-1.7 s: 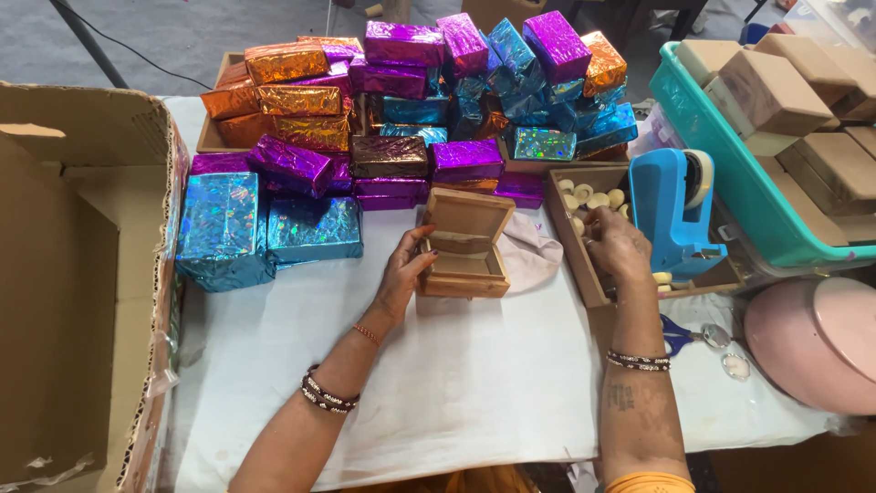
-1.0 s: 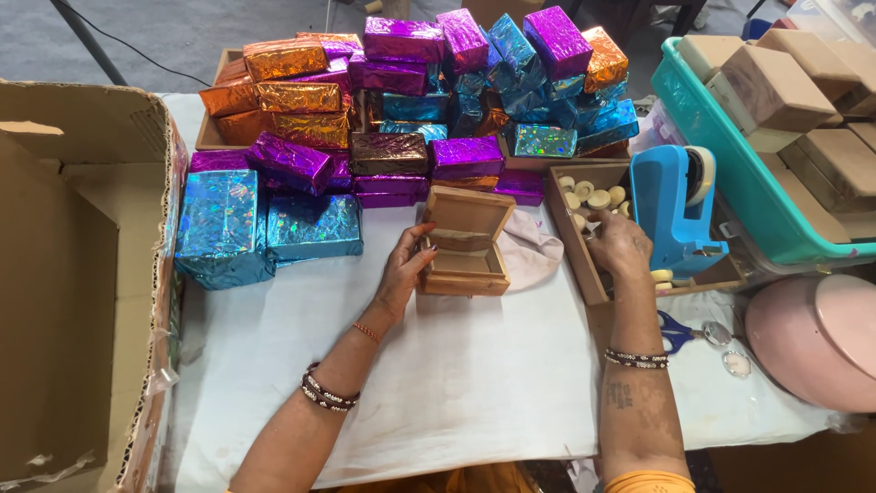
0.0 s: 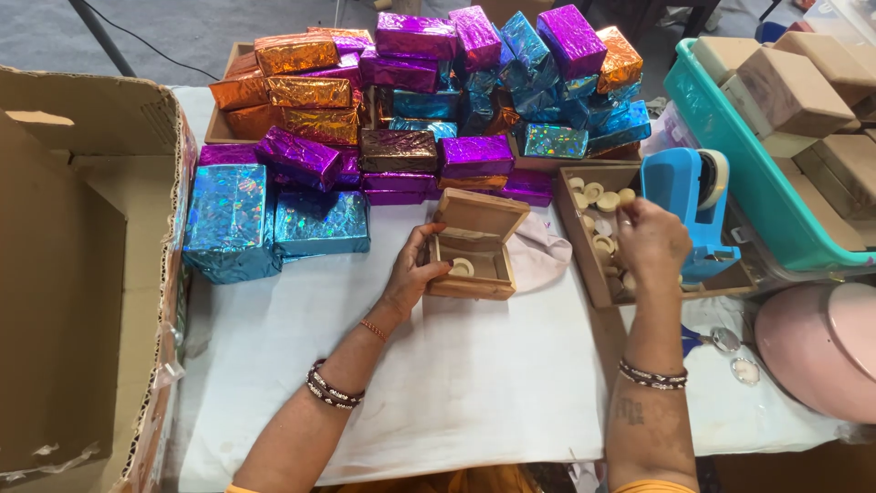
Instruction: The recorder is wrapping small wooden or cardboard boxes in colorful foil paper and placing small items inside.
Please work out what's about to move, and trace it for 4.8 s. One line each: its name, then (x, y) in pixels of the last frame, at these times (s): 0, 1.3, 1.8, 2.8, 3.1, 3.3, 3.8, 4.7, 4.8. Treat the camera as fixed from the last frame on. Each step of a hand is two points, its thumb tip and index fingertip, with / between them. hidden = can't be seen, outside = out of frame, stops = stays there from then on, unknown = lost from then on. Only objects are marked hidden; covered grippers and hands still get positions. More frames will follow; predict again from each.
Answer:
cream round disc: (463, 267) (484, 266) stops
cream round disc: hidden (601, 217) (581, 205) (474, 262) (479, 259) (464, 259) (456, 259) (463, 274) (463, 274)
left hand: (448, 264)/(445, 228) (449, 266)/(446, 230) (447, 262)/(445, 231) (452, 263)/(444, 233) (461, 265)/(444, 238) (475, 279)/(455, 239) (460, 278)/(454, 244) (457, 265)/(446, 260) (444, 260)/(437, 256)
right hand: (623, 202)/(626, 197) (604, 211)/(610, 207) (595, 200)/(596, 195) (497, 265)/(487, 249) (492, 255)/(492, 245) (485, 257)/(483, 250) (504, 239)/(503, 231) (477, 258)/(473, 246) (479, 260)/(474, 243)

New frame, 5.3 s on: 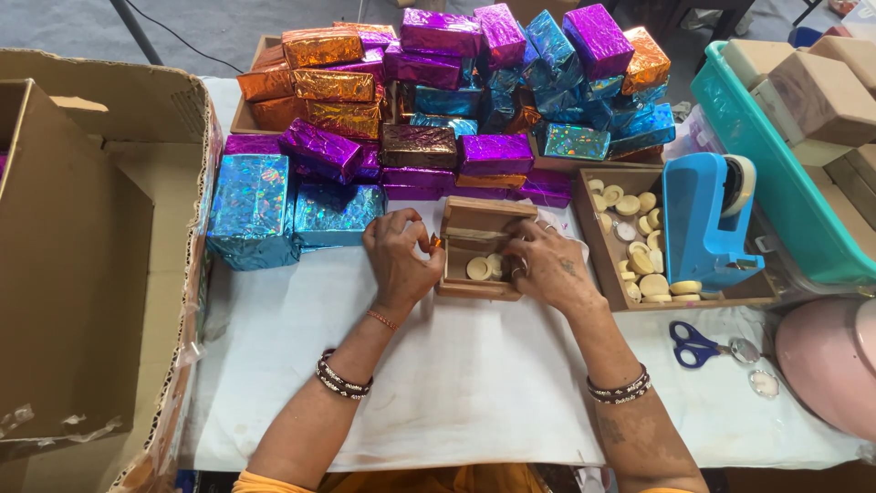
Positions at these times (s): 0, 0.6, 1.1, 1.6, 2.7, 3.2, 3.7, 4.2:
left hand: (433, 245)/(423, 254) (457, 250)/(453, 235) (454, 245)/(452, 240) (454, 248)/(454, 241) (422, 238)/(431, 213) (449, 234)/(452, 219) (484, 290)/(475, 244) (481, 275)/(469, 241)
right hand: (521, 265)/(506, 255) (509, 273)/(500, 254) (507, 252)/(501, 243) (494, 255)/(491, 244) (549, 212)/(547, 203) (524, 220)/(516, 223) (494, 244)/(502, 249) (507, 240)/(498, 234)

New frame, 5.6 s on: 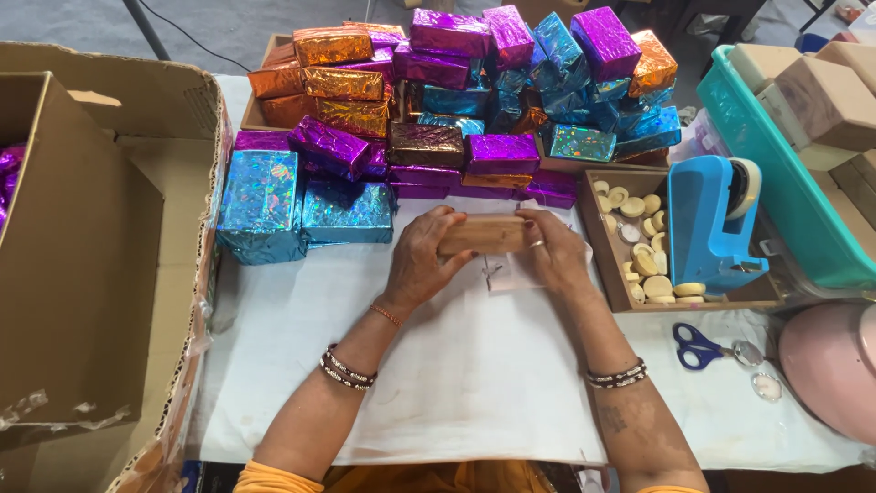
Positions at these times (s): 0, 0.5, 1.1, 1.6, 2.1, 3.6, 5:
small hinged wooden box: (485, 236) (480, 240) (496, 248) (488, 254) (488, 254) (488, 254) (508, 223)
blue and silver foil sheet: hidden hidden outside outside outside (429, 233) (379, 227)
pale pink cloth: (575, 246) (549, 231) (587, 246) (588, 229) (569, 215) (581, 245) (574, 251)
left hand: (471, 254)/(460, 217) (469, 258)/(458, 222) (485, 290)/(499, 231) outside/(370, 431) outside (504, 245)/(501, 230) (462, 239)/(462, 230)
right hand: (530, 225)/(520, 212) (569, 237)/(567, 223) (544, 231)/(545, 221) (552, 224)/(555, 215) (536, 217)/(539, 208) (542, 234)/(546, 220) (502, 248)/(535, 208)

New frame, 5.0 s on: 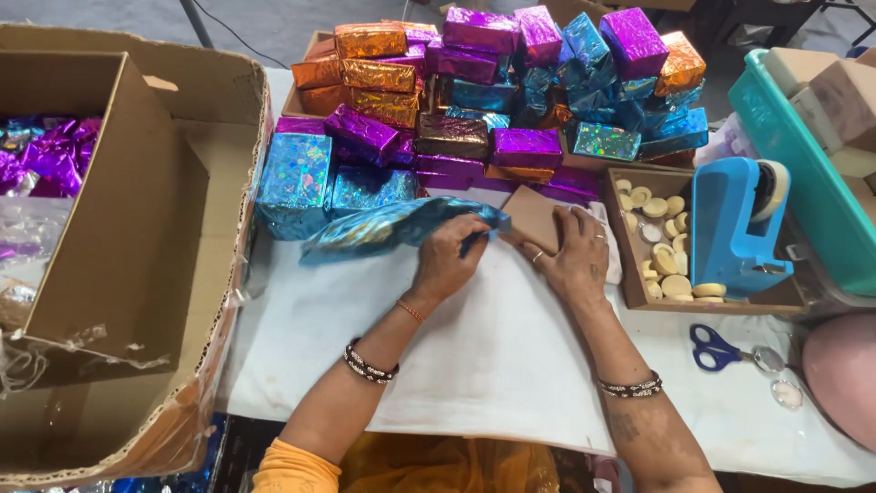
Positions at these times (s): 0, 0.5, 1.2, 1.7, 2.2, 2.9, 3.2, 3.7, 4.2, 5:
blue and silver foil sheet: (404, 223) (459, 248) (519, 185) (502, 232) (489, 238) (517, 263) (519, 255) (524, 249) (530, 258) (509, 264)
left hand: (484, 236)/(485, 227) (436, 210)/(463, 207) (478, 228)/(484, 225) (490, 241)/(498, 238) (492, 246)/(487, 253) (498, 258)/(493, 262) (490, 250)/(487, 249) (452, 233)/(449, 205) (501, 260)/(507, 239) (480, 259)/(486, 252)
right hand: (525, 248)/(559, 209) (498, 267)/(497, 246) (561, 226)/(535, 225) (528, 242)/(516, 233) (493, 267)/(508, 240) (528, 240)/(533, 236) (549, 228)/(551, 228) (553, 231)/(551, 222) (542, 236)/(547, 222) (544, 231)/(543, 233)

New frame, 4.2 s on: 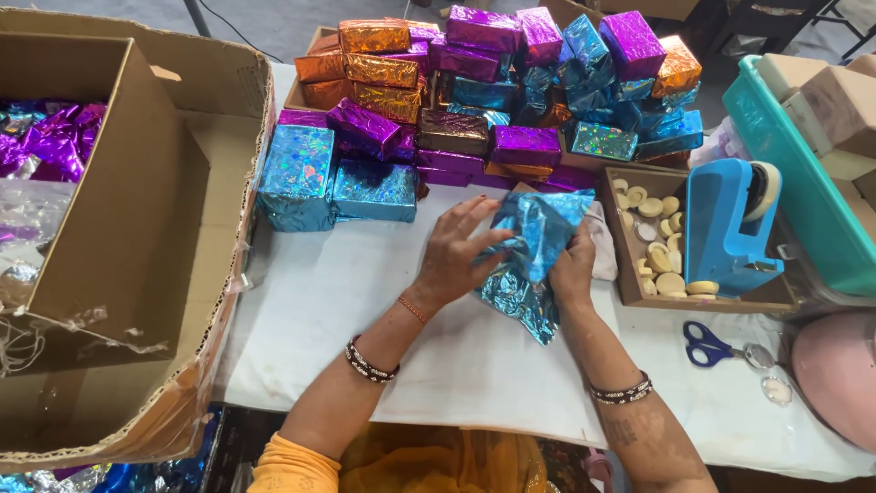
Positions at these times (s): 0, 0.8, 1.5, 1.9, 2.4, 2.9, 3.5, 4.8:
blue and silver foil sheet: (531, 253) (510, 259) (521, 248) (505, 247) (493, 243) (500, 229) (485, 241) (498, 234)
left hand: (503, 253)/(509, 232) (483, 250)/(489, 243) (510, 274)/(507, 276) (506, 254)/(479, 255) (476, 238)/(484, 229) (488, 236)/(483, 224) (473, 254)/(468, 248) (468, 222)/(463, 218)
right hand: (544, 231)/(549, 218) (546, 226)/(544, 229) (570, 220)/(571, 220) (543, 227)/(543, 225) (519, 239)/(536, 211) (516, 247)/(519, 239) (488, 263)/(498, 253) (506, 253)/(512, 251)

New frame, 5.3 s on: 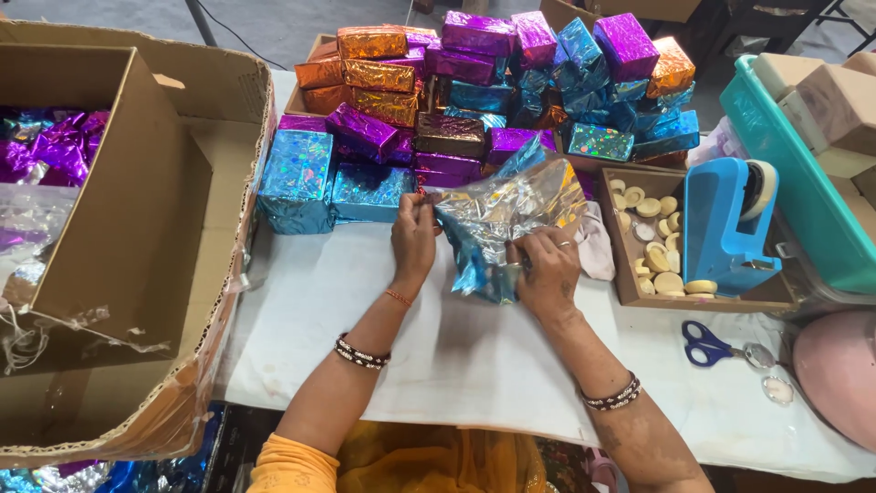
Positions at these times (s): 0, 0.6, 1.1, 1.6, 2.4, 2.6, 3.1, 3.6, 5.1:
blue and silver foil sheet: (500, 219) (493, 219) (479, 206) (484, 219) (511, 211) (512, 203) (510, 204) (505, 202) (518, 219)
left hand: (426, 202)/(430, 201) (437, 206)/(437, 203) (420, 202)/(413, 208) (422, 206)/(413, 188) (466, 254)/(484, 239) (468, 241)/(467, 226) (476, 242)/(467, 232) (481, 250)/(485, 243) (497, 246)/(503, 234)
right hand: (512, 246)/(518, 247) (511, 250)/(515, 235) (535, 230)/(542, 214) (470, 297)/(471, 269) (521, 250)/(514, 240) (537, 242)/(529, 234) (551, 228)/(552, 222) (539, 237)/(539, 223) (521, 247)/(517, 239)

